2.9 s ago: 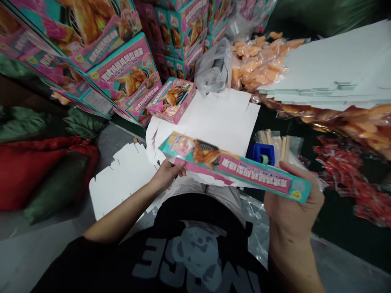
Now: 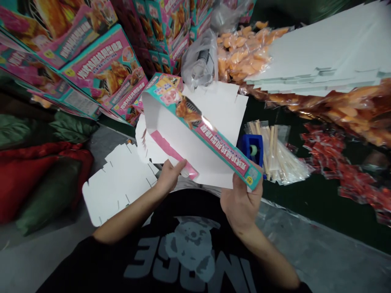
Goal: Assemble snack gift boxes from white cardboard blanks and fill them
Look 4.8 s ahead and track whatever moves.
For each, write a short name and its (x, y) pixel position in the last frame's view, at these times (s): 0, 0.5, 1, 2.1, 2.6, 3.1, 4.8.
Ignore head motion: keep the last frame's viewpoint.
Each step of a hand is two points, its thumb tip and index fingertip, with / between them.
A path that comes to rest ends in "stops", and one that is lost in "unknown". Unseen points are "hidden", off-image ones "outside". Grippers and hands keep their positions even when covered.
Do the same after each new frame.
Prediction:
white box blank with pink and teal flaps: (197, 144) (194, 143) (205, 134) (229, 130) (235, 111) (242, 90) (202, 122)
right hand: (238, 170)/(240, 161) (235, 172)/(235, 163) (248, 167)/(254, 156) (262, 166)/(274, 139) unknown

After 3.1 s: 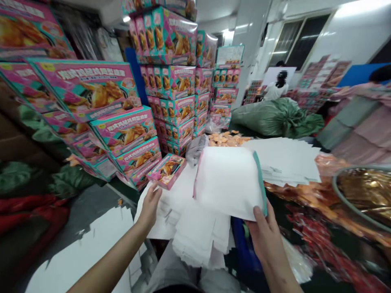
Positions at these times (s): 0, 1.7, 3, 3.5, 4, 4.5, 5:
white box blank with pink and teal flaps: (229, 181) (203, 196) (185, 188) stops
white box blank with pink and teal flaps: hidden (274, 157) (233, 234) (228, 234) (235, 216) (216, 212) (220, 213)
left hand: (162, 187)/(160, 182) (176, 191)/(178, 185) (197, 241)/(194, 255) (191, 237)/(186, 247) (191, 251)/(195, 248) (181, 226)/(186, 221) (185, 238)/(194, 230)
right hand: (256, 204)/(261, 192) (276, 170)/(273, 170) outside outside outside (243, 278)/(251, 260) (252, 263)/(252, 248)

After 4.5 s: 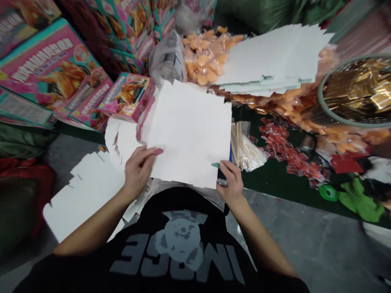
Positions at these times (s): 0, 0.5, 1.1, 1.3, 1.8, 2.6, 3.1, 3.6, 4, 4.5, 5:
white box blank with pink and teal flaps: (191, 136) (196, 136) (198, 129) (193, 130) (187, 83) (186, 89) (179, 89) (181, 124) (169, 92) (174, 118) (172, 121)
left hand: (154, 157)/(159, 151) (163, 164)/(170, 157) (167, 156)/(168, 165) (165, 155)/(163, 169) (163, 153)/(137, 132) (171, 146)/(165, 146) (164, 147)/(158, 151) (150, 154)/(150, 153) (140, 149)/(142, 143) (149, 157)/(148, 154) (140, 163)/(129, 150)
right hand: (215, 177)/(224, 166) (223, 167)/(225, 157) (221, 163)/(218, 168) (221, 161)/(220, 170) (223, 158)/(258, 148) (212, 147)/(219, 138) (226, 157)/(234, 137) (220, 148)/(213, 143) (208, 138)/(201, 140) (203, 153)/(193, 149) (197, 162)/(191, 145)

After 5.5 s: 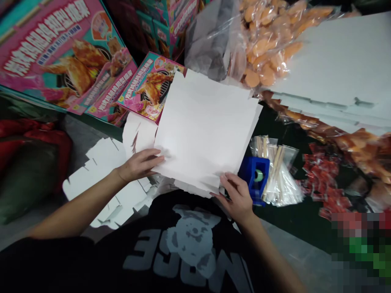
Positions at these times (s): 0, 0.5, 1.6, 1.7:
left hand: (159, 171)/(164, 161) (169, 163)/(176, 163) (177, 162)/(181, 164) (177, 161)/(180, 165)
right hand: (218, 189)/(224, 176) (229, 175)/(224, 178) (221, 172)/(215, 173) (218, 172)/(214, 174)

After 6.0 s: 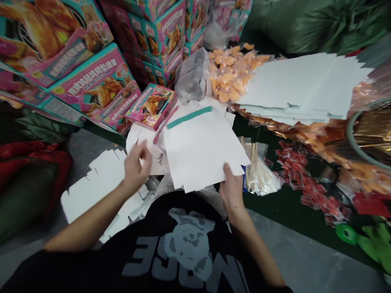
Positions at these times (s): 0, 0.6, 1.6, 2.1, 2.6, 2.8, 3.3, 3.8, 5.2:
white box blank with pink and teal flaps: (203, 148) (191, 153) (193, 143) (194, 134) (193, 132) (193, 132) (202, 132) (207, 150) (189, 156)
left hand: (157, 154)/(152, 141) (163, 174)/(163, 173) (165, 166)/(169, 158) (169, 155)/(170, 157) (171, 151)/(162, 160) (171, 151)/(164, 160) (170, 155)/(159, 143) (170, 156)/(165, 168) unknown
right hand: (226, 162)/(228, 155) (228, 176)/(227, 164) (218, 173)/(211, 161) (215, 164)/(212, 167) (214, 159)/(219, 166) (215, 159)/(224, 155) (214, 172)/(218, 158) (211, 172)/(211, 166) (207, 181)/(206, 174)

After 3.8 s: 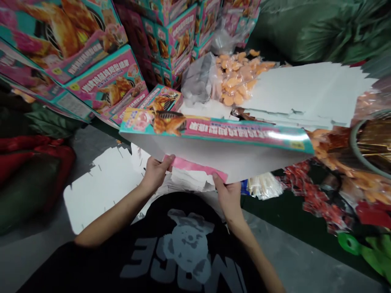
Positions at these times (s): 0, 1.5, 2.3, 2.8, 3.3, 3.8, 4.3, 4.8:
white box blank with pink and teal flaps: (211, 151) (193, 156) (189, 141) (213, 137) (203, 143) (201, 139) (220, 139) (197, 124)
right hand: (214, 173)/(214, 167) (209, 182)/(209, 175) (206, 175)/(213, 168) (209, 171)/(212, 161) (208, 175)/(208, 166) (204, 174)/(204, 165) (220, 169)/(225, 158) (207, 147)/(212, 137)

